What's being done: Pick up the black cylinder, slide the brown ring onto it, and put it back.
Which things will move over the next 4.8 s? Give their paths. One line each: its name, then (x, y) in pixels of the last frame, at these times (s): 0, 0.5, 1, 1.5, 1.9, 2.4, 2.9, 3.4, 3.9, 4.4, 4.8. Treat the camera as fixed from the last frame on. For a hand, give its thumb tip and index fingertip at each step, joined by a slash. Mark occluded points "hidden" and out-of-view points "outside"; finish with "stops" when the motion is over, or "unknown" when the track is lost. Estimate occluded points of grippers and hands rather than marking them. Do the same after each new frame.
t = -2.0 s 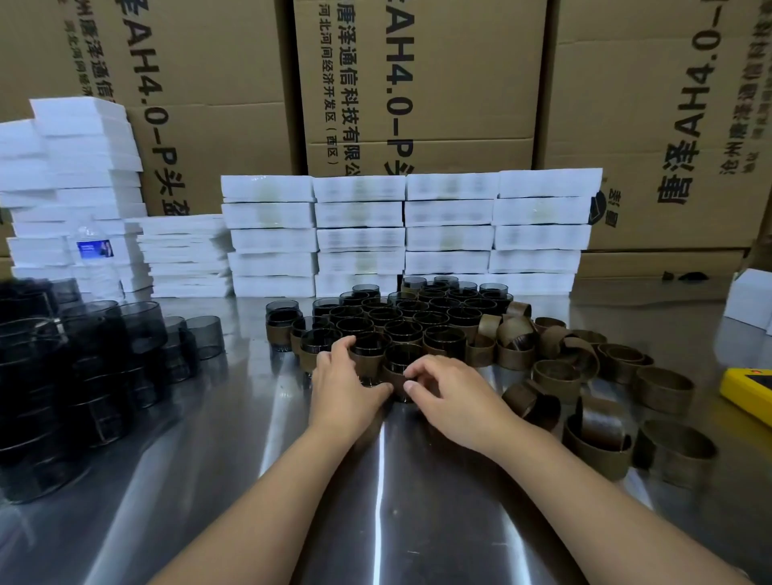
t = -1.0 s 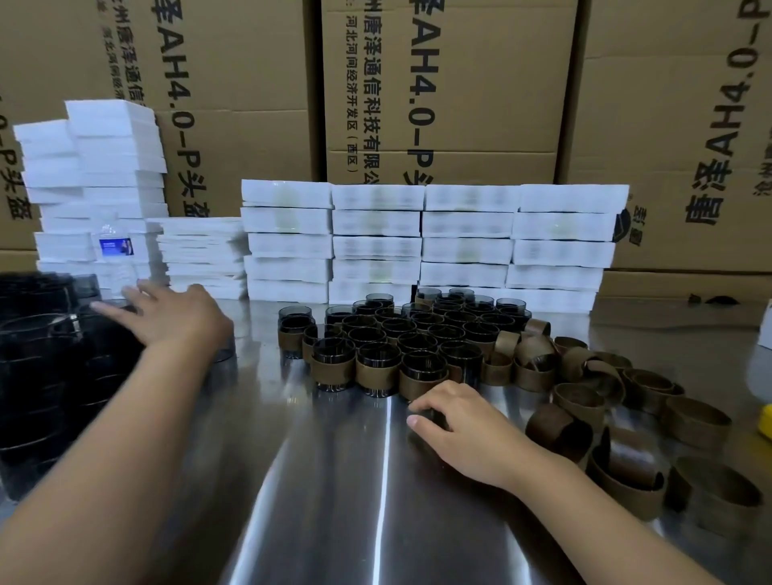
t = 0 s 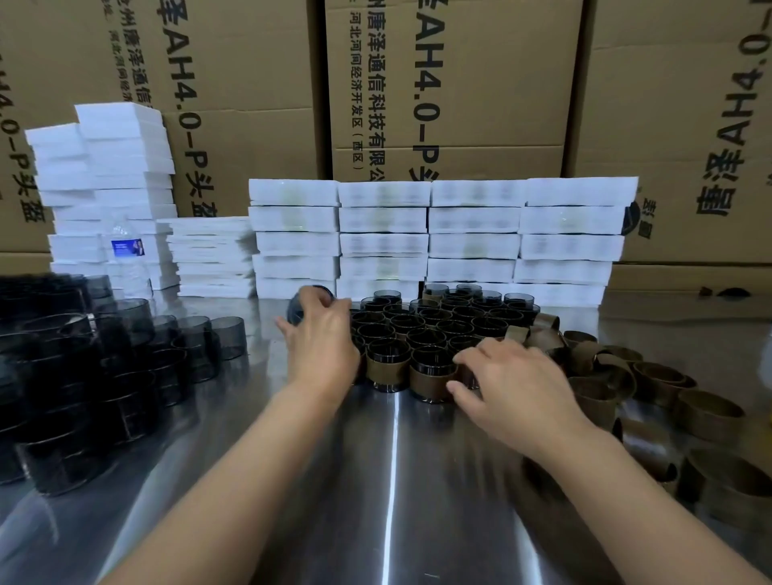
smoky black cylinder cup: (309, 305) (367, 337) (404, 379) (420, 413) (429, 420) (423, 390) (422, 387) (417, 390) (414, 390) (418, 382) (427, 380)
brown ring sleeve: (545, 409) (519, 388) (490, 366) (495, 362) (503, 358) (502, 357) (461, 337) (443, 357) (429, 359) (431, 362) (435, 373)
left hand: (326, 339)/(338, 306) (380, 344)/(356, 310) (396, 369)/(428, 366) (420, 395)/(454, 406) (431, 399)/(461, 410) (421, 372)/(444, 382) (424, 364)/(440, 366) (413, 341)/(440, 372) (426, 366)/(439, 372) (427, 370)/(433, 362) (421, 386)/(430, 354)
right hand: (443, 374)/(451, 348) (455, 396)/(476, 361) (467, 351)/(489, 370) (464, 344)/(495, 374) (477, 339)/(510, 390) (478, 337)/(488, 381) (451, 356)/(446, 335) (438, 374)/(435, 363) (429, 391)/(420, 378) (437, 365)/(446, 340) (453, 369)/(453, 354)

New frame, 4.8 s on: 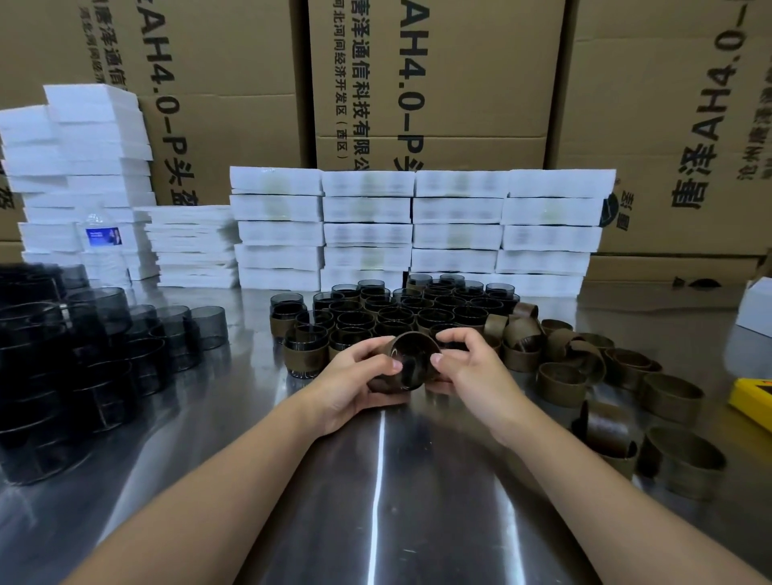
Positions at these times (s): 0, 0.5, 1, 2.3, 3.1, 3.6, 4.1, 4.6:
smoky black cylinder cup: (404, 365) (401, 360) (404, 358) (418, 355) (400, 361) (414, 370) (413, 362) (430, 350)
brown ring sleeve: (411, 358) (406, 355) (405, 357) (418, 359) (400, 362) (415, 381) (407, 376) (430, 359)
left hand: (399, 371)/(410, 341) (399, 363)/(416, 340) (399, 352)/(419, 333) (397, 347)/(421, 347) (411, 387)/(400, 310) (399, 392)/(415, 329) (393, 379)/(376, 376) (331, 334)/(322, 348)
right hand: (431, 355)/(431, 340) (427, 341)/(432, 337) (427, 339)/(406, 350) (438, 328)/(415, 347) (451, 343)/(444, 350) (453, 353)/(451, 358) (407, 376)/(400, 368) (410, 392)/(420, 354)

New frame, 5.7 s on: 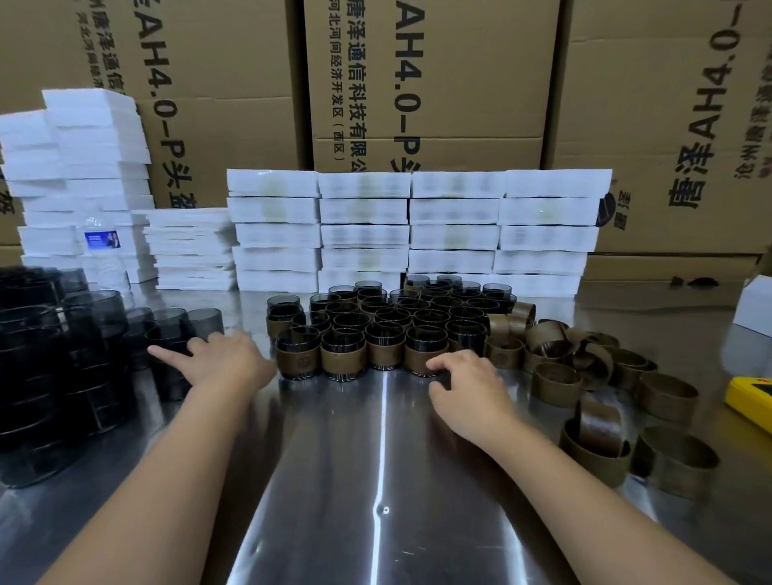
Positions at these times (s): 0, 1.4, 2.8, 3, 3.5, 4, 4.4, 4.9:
smoky black cylinder cup: (170, 370) (269, 329) (387, 362) (386, 363) (389, 375) (389, 378) (386, 377) (390, 368)
brown ring sleeve: (556, 382) hidden (433, 350) (429, 342) (418, 336) (408, 344) stops
left hand: (267, 359)/(236, 349) (267, 345)/(254, 283) (402, 354)/(404, 354) (399, 350)/(407, 351) (392, 330)/(419, 356) (411, 336)/(425, 352) (407, 351)/(419, 359) (405, 350)/(413, 348)
right hand: (433, 377)/(424, 356) (473, 377)/(455, 371) (465, 367)/(444, 367) (434, 351)/(445, 345) (413, 348)/(437, 361) (398, 365)/(426, 371) (393, 370)/(416, 368) (417, 341)/(423, 331)

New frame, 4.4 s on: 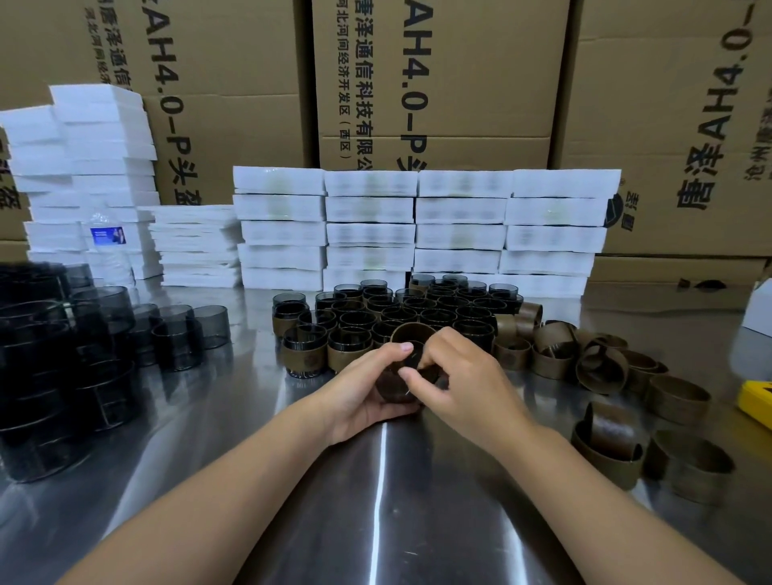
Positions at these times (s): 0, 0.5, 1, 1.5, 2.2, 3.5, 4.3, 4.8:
smoky black cylinder cup: (396, 376) (400, 368) (403, 366) (407, 354) (414, 353) (410, 367) (407, 374) (407, 374)
brown ring sleeve: (414, 344) (412, 345) (413, 352) (410, 349) (415, 355) (412, 375) (409, 383) (409, 383)
left hand: (416, 351)/(427, 358) (413, 349)/(420, 347) (416, 368)/(414, 342) (404, 337)/(422, 343) (392, 322)/(427, 347) (424, 396)/(422, 343) (275, 325)/(237, 307) (245, 357)/(208, 322)
right hand: (402, 369)/(424, 368) (426, 341)/(432, 331) (440, 352)/(439, 343) (430, 327)/(412, 350) (442, 323)/(418, 345) (457, 343)/(437, 354) (443, 348)/(427, 362) (446, 350)/(429, 362)

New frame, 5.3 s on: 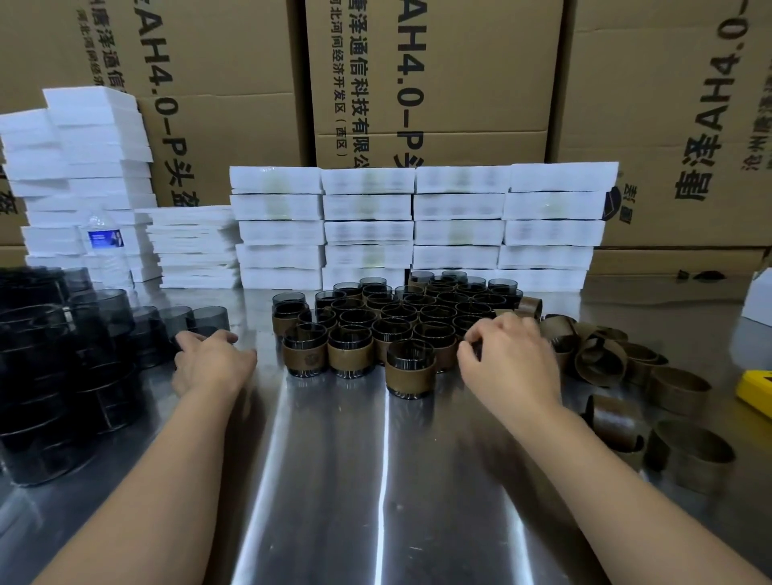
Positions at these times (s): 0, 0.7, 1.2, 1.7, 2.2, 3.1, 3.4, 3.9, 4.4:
smoky black cylinder cup: (195, 341) (257, 295) (284, 284) (398, 344) (409, 368) (411, 372) (413, 374) (421, 383) (387, 355)
brown ring sleeve: (614, 421) hidden hidden (501, 384) (492, 383) (488, 373) (474, 326) (458, 316) (448, 322)
brown ring sleeve: (608, 453) (608, 453) (561, 426) (503, 405) (529, 413) stops
left hand: (245, 349)/(231, 337) (284, 310)/(233, 270) (310, 285)/(271, 260) (394, 324)/(405, 333) (409, 341)/(426, 363) (408, 343)/(430, 368) (412, 345)/(436, 343) (424, 361)/(432, 351) (386, 335)/(388, 334)
right hand: (467, 333)/(468, 333) (533, 343)/(552, 333) (520, 409)/(517, 360) (473, 363)/(507, 361) (512, 351)/(508, 363) (489, 360)/(480, 348) (480, 307)/(482, 315) (471, 306)/(473, 313) (458, 315)/(461, 321)

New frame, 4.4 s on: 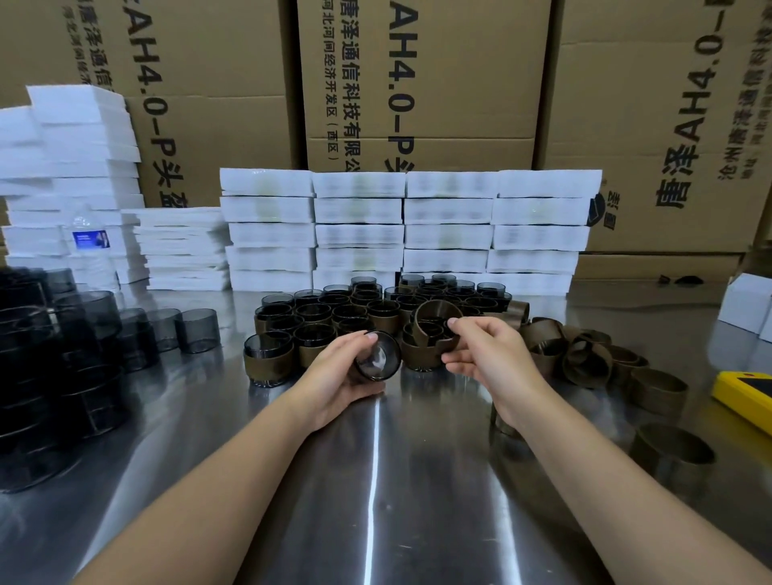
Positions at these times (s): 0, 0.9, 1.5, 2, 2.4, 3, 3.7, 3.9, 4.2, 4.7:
smoky black cylinder cup: (378, 357) (388, 369) (388, 363) (392, 359) (395, 357) (391, 353) (398, 365) stops
brown ring sleeve: (437, 324) (405, 342) (398, 340) (403, 350) (400, 354) (391, 352) (398, 367) stops
left hand: (376, 337)/(378, 337) (393, 333)/(410, 342) (398, 346)/(395, 335) (398, 364)/(396, 332) (391, 360)/(396, 332) (374, 323)/(411, 339) (370, 325)/(412, 358) stops
right hand: (447, 318)/(450, 324) (412, 336)/(415, 334) (405, 345)/(411, 334) (421, 353)/(418, 339) (420, 354)/(410, 348) (415, 329)/(395, 351) (431, 331)/(408, 352) (436, 334)/(402, 361) (438, 337)/(405, 367) (433, 338)/(403, 360)

